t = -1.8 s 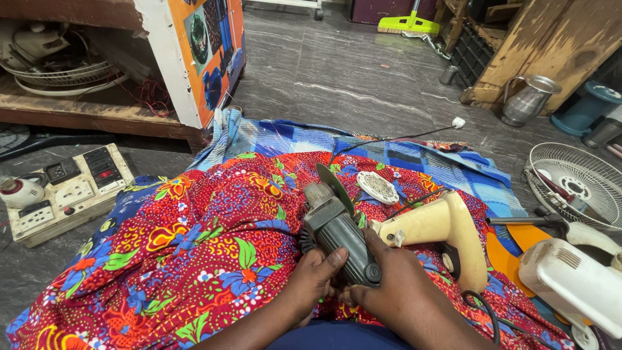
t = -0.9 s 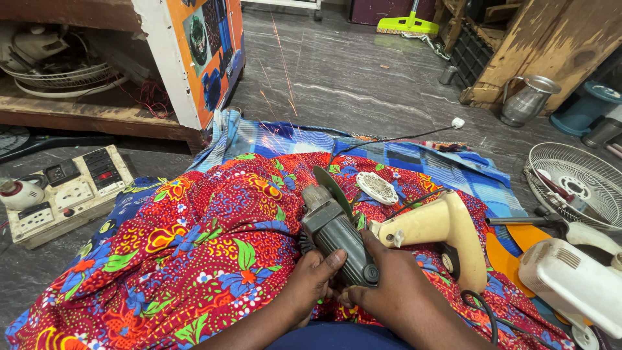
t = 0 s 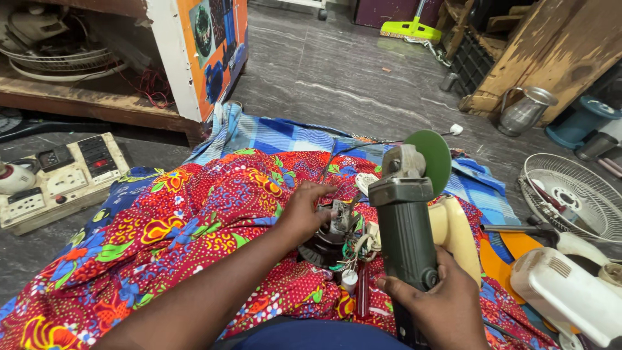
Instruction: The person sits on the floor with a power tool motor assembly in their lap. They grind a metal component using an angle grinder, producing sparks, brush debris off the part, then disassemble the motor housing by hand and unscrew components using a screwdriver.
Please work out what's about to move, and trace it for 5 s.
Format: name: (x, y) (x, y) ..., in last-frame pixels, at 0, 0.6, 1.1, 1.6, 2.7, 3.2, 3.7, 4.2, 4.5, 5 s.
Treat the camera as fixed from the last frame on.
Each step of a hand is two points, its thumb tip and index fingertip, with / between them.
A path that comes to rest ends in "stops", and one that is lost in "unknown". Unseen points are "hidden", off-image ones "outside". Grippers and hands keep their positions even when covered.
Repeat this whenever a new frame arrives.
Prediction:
angle grinder with green disc: (405, 226) (406, 228) (393, 227) (398, 230) (398, 226) (348, 234) (337, 238) stops
left hand: (333, 214)/(331, 194) (342, 217)/(337, 208) (344, 221)/(341, 215) (344, 218)/(342, 216) (339, 230)/(325, 190) (346, 263)/(343, 257) (335, 273)/(337, 267) (329, 271)/(337, 262) stops
right hand: (385, 282)/(407, 255) (383, 279)/(406, 253) (373, 286)/(393, 246) (378, 289)/(400, 252) (378, 284)/(402, 247) (355, 299)/(370, 248) (349, 305)/(362, 260) (347, 303)/(362, 258) (344, 303)/(355, 261) (346, 307)/(361, 254)

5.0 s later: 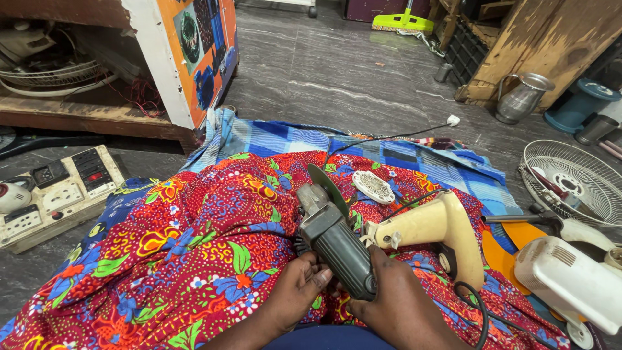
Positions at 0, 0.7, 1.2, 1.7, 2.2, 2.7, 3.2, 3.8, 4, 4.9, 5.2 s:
right hand: (350, 307)/(363, 253) (351, 305)/(357, 262) (350, 303)/(357, 259) (349, 305)/(356, 261) (350, 299)/(356, 259) (342, 298)/(353, 261) (345, 295)/(356, 256) (348, 298)/(358, 260) (346, 298)/(354, 259) (347, 298)/(357, 257) (349, 292)/(362, 245)

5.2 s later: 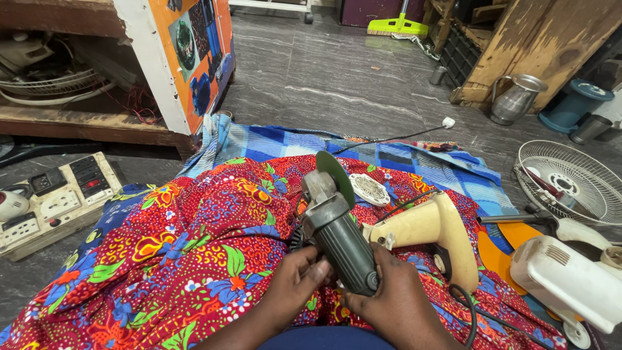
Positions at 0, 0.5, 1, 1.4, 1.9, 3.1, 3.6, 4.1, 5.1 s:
angle grinder with green disc: (339, 231) (325, 236) (314, 237) (309, 245) (301, 246) (299, 246) (297, 247) (308, 248) (305, 248)
white plastic fan motor cover: (567, 281) (567, 281) (567, 281) (587, 273) (575, 274) stops
left hand: (328, 263)/(338, 257) (345, 268)/(339, 241) (337, 270)/(324, 234) (327, 268)/(314, 239) (318, 269)/(305, 240) (318, 270)/(308, 244) (315, 272)/(306, 242) (325, 272)/(313, 243) (322, 269)/(312, 241)
right hand: (345, 295)/(358, 247) (345, 303)/(349, 242) (364, 302)/(377, 243) (553, 309)/(577, 304) (509, 323)/(526, 322) (526, 298)/(539, 304) (339, 215)/(344, 182) (385, 181)/(370, 187) (562, 305)/(571, 314)

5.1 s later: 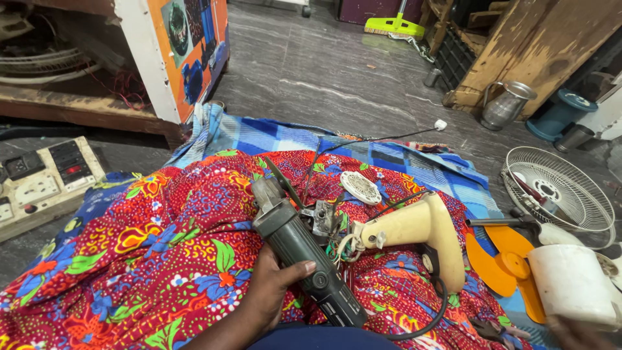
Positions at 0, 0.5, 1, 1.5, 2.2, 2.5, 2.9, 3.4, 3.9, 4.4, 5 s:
pink-handled pliers: hidden hidden hidden hidden (398, 165) (364, 169) (360, 171) (360, 167) (357, 173) (346, 174) (354, 174)
right hand: (539, 306)/(546, 315) (496, 308)/(503, 317) (497, 307)/(502, 315) (557, 271)/(548, 269) (438, 124)/(424, 113) (383, 139)/(370, 123) (378, 139)/(365, 124) (373, 137)/(364, 123) (361, 137)/(355, 131) (366, 144)/(359, 159) (359, 140)/(352, 150)

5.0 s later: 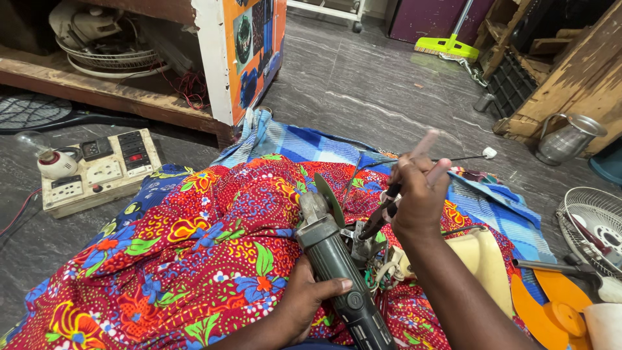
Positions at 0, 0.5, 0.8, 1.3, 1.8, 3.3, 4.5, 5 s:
angle grinder with green disc: (330, 258) (332, 258) (334, 257) (336, 255) (353, 253) (360, 259) (353, 263) (355, 260)
pink-handled pliers: (398, 195) (425, 189) (568, 256) outside outside stops
left hand: (347, 283)/(338, 254) (349, 283)/(341, 255) (351, 284)/(344, 254) (351, 282)/(344, 252) (365, 287)/(361, 255) (356, 293)/(359, 263) (347, 297)/(353, 265) (351, 294)/(353, 264)
right hand: (404, 162)/(396, 170) (461, 151)/(436, 148) (554, 251)/(549, 271) (485, 333)/(503, 332) (361, 341)/(370, 274) (370, 344)/(378, 299) (361, 349)/(367, 297) (363, 345)/(368, 298)

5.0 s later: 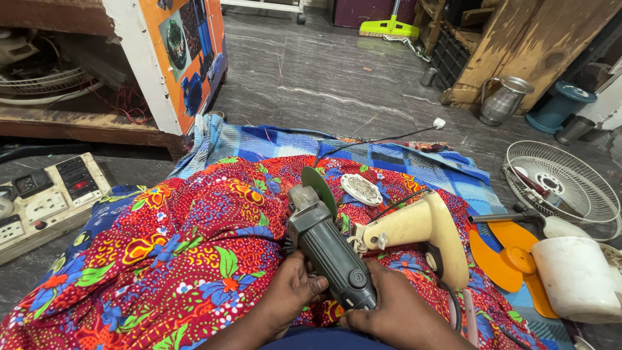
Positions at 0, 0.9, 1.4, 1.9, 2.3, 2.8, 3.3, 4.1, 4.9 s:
angle grinder with green disc: (328, 245) (330, 247) (325, 248) (310, 246) (294, 244) (295, 244) (297, 244) stops
pink-handled pliers: (466, 317) (466, 317) (466, 317) (466, 317) (466, 317) (461, 313) (468, 308) (383, 165) (359, 175)
left hand: (328, 278)/(328, 250) (328, 283)/(327, 255) (324, 283)/(325, 255) (324, 283)/(319, 243) (313, 271)/(306, 244) (311, 271)/(301, 241) (312, 271)/(302, 239) (313, 270)/(304, 240) (317, 272)/(308, 241)
right hand: (346, 323)/(346, 278) (349, 325)/(346, 279) (347, 327)/(342, 277) (338, 316)/(338, 261) (325, 317)/(332, 254) (456, 302)/(458, 309) (469, 289)/(485, 283) (427, 99)/(423, 111) (391, 115)/(382, 113)

